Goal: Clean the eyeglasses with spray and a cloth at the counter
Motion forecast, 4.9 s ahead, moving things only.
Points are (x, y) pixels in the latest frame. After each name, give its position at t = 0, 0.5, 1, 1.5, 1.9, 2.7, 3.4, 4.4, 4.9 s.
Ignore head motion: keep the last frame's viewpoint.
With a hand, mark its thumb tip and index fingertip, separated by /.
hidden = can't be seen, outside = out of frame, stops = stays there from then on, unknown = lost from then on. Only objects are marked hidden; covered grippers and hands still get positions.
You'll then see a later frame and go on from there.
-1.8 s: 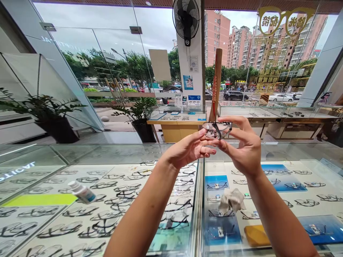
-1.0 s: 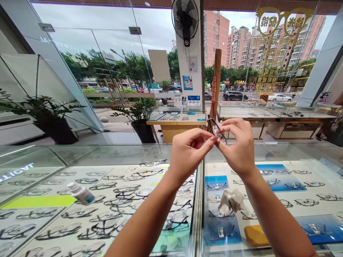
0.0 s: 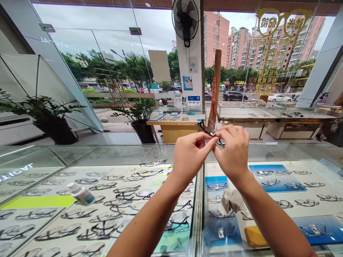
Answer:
black-framed eyeglasses: (211, 133) (209, 128) (160, 147) (121, 196) (139, 186) hidden hidden (157, 166) (157, 166)
thin dark-framed eyeglasses: (153, 163) (153, 163) hidden hidden hidden hidden hidden hidden (172, 150)
left hand: (218, 138)/(214, 145) (210, 136)/(208, 140) (165, 140)/(162, 145) (135, 175)/(129, 179) (144, 165)/(139, 165) (149, 168)/(145, 165) (141, 179)/(144, 177) (147, 170)/(149, 169) (172, 152)/(170, 155)
right hand: (214, 137)/(213, 140) (207, 140)/(206, 137) (232, 131)/(231, 133) (227, 133)/(227, 132) (226, 133)/(227, 133) (229, 131)/(229, 131) (228, 132)/(228, 132) (237, 130)/(237, 134) (202, 160)/(207, 168)

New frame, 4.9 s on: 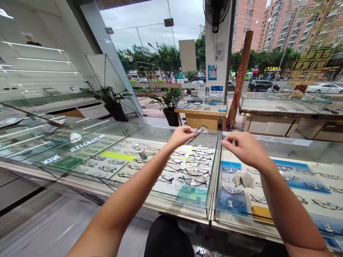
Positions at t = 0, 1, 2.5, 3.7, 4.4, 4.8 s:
thin dark-framed eyeglasses: (197, 132) (227, 146) (227, 147) (228, 148) (225, 142) (230, 148)
left hand: (196, 134)/(194, 136) (227, 153)/(225, 151) (228, 152)/(225, 151) (229, 153)/(227, 152) (225, 149)/(224, 147) (229, 155)/(224, 149)
right hand: (221, 141)/(225, 149) (225, 148)/(228, 153) (226, 148)/(228, 153) (235, 147)/(243, 137) (226, 152)/(224, 146) (225, 148)/(221, 152)

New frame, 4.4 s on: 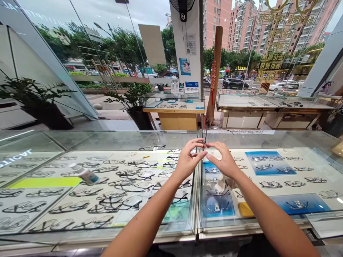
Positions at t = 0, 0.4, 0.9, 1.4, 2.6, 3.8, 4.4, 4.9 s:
thin dark-framed eyeglasses: (205, 143) (212, 148) (225, 139) (228, 136) (209, 147) (213, 143) (217, 145) (217, 145)
small white spray bottle: (85, 174) (85, 174) (84, 171) (84, 169) (191, 151) (203, 158) (80, 151) (70, 173)
left hand: (207, 151)/(205, 148) (211, 156)/(205, 151) (89, 159)/(87, 165) (107, 164)/(93, 166) (187, 136)/(191, 158) (212, 155)/(198, 163) (103, 152)/(95, 147) (86, 174)/(81, 176)
right hand: (207, 154)/(204, 147) (206, 150)/(202, 154) (216, 142)/(212, 142) (220, 138)/(214, 138) (208, 150)/(203, 159) (213, 144)/(210, 151) (219, 138)/(217, 143) (218, 138)/(217, 143)

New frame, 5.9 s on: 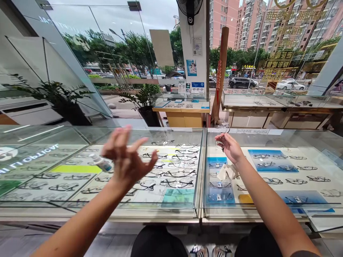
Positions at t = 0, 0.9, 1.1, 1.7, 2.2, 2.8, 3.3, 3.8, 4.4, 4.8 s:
thin dark-framed eyeglasses: (222, 138) (228, 137) (228, 136) (230, 134) (223, 139) (218, 143) (224, 139) stops
beige cleaning cloth: (228, 172) (232, 176) (230, 173) (211, 146) (208, 146) (210, 144) (216, 142) (214, 144) (219, 145) (218, 146)
left hand: (156, 150)/(146, 140) (224, 175)/(230, 174) (225, 168)/(227, 170) (208, 136)/(209, 139) (203, 133)/(205, 133) (210, 138)/(210, 138) (214, 145)/(213, 140) (210, 139)/(207, 140) (219, 147)/(218, 148) (219, 142)/(218, 147)
right hand: (223, 133)/(221, 137) (228, 130)/(226, 134) (229, 130)/(227, 134) (230, 129)/(228, 135) (222, 133)/(220, 139) (220, 135)/(218, 137) (224, 133)/(221, 135) (223, 133)/(220, 137) (224, 133)/(220, 137) (222, 134)/(218, 138)

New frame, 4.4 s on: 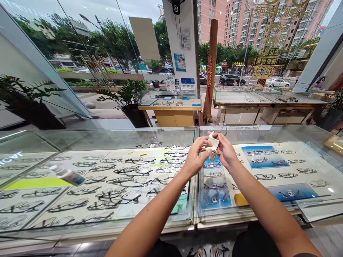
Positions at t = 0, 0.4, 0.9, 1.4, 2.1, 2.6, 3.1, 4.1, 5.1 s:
thin dark-framed eyeglasses: (217, 138) (216, 138) (215, 137) (216, 137) (215, 137) (214, 139) (213, 137) (208, 136) (213, 138)
beige cleaning cloth: (213, 146) (211, 146) (209, 143) (211, 149) (211, 148) (210, 151) (210, 147) (205, 141) (208, 146)
left hand: (213, 148)/(212, 148) (212, 142)/(211, 146) (205, 138)/(208, 142) (212, 145)/(212, 146) (209, 140)/(210, 144) (210, 140)/(208, 144) (211, 141)/(211, 147) (209, 141)/(206, 145) (212, 141)/(207, 147)
right hand: (217, 132)/(213, 137) (215, 133)/(211, 138) (217, 132)/(213, 137) (219, 131)/(217, 137) (218, 131)/(216, 137) (215, 133)/(212, 139) (216, 133)/(212, 134) (210, 139)/(212, 140) (212, 137)/(212, 137)

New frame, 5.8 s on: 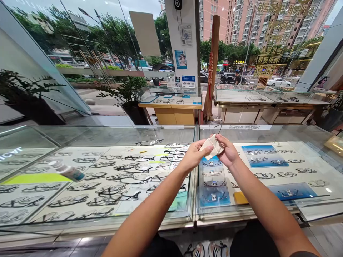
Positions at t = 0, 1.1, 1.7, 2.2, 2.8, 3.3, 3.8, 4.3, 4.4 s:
thin dark-framed eyeglasses: (215, 139) (214, 135) (212, 137) (215, 135) (204, 136) (207, 145) (209, 145) (209, 143) (209, 142)
beige cleaning cloth: (212, 146) (212, 146) (208, 146) (206, 141) (202, 136) (200, 139) (202, 142) stops
left hand: (216, 146)/(214, 147) (216, 146)/(215, 149) (210, 142)/(205, 150) (201, 133)/(202, 142) (204, 136)/(206, 138) (204, 138)/(202, 141) (208, 145)/(206, 138) (203, 138)/(205, 142) (207, 144)/(208, 140)
right hand: (215, 135)/(213, 136) (215, 134)/(215, 137) (211, 137)/(212, 140) (218, 131)/(219, 135) (205, 142)/(208, 147) (200, 152)/(204, 155) (206, 149)/(208, 152) (209, 145)/(209, 149) (209, 146)/(210, 148)

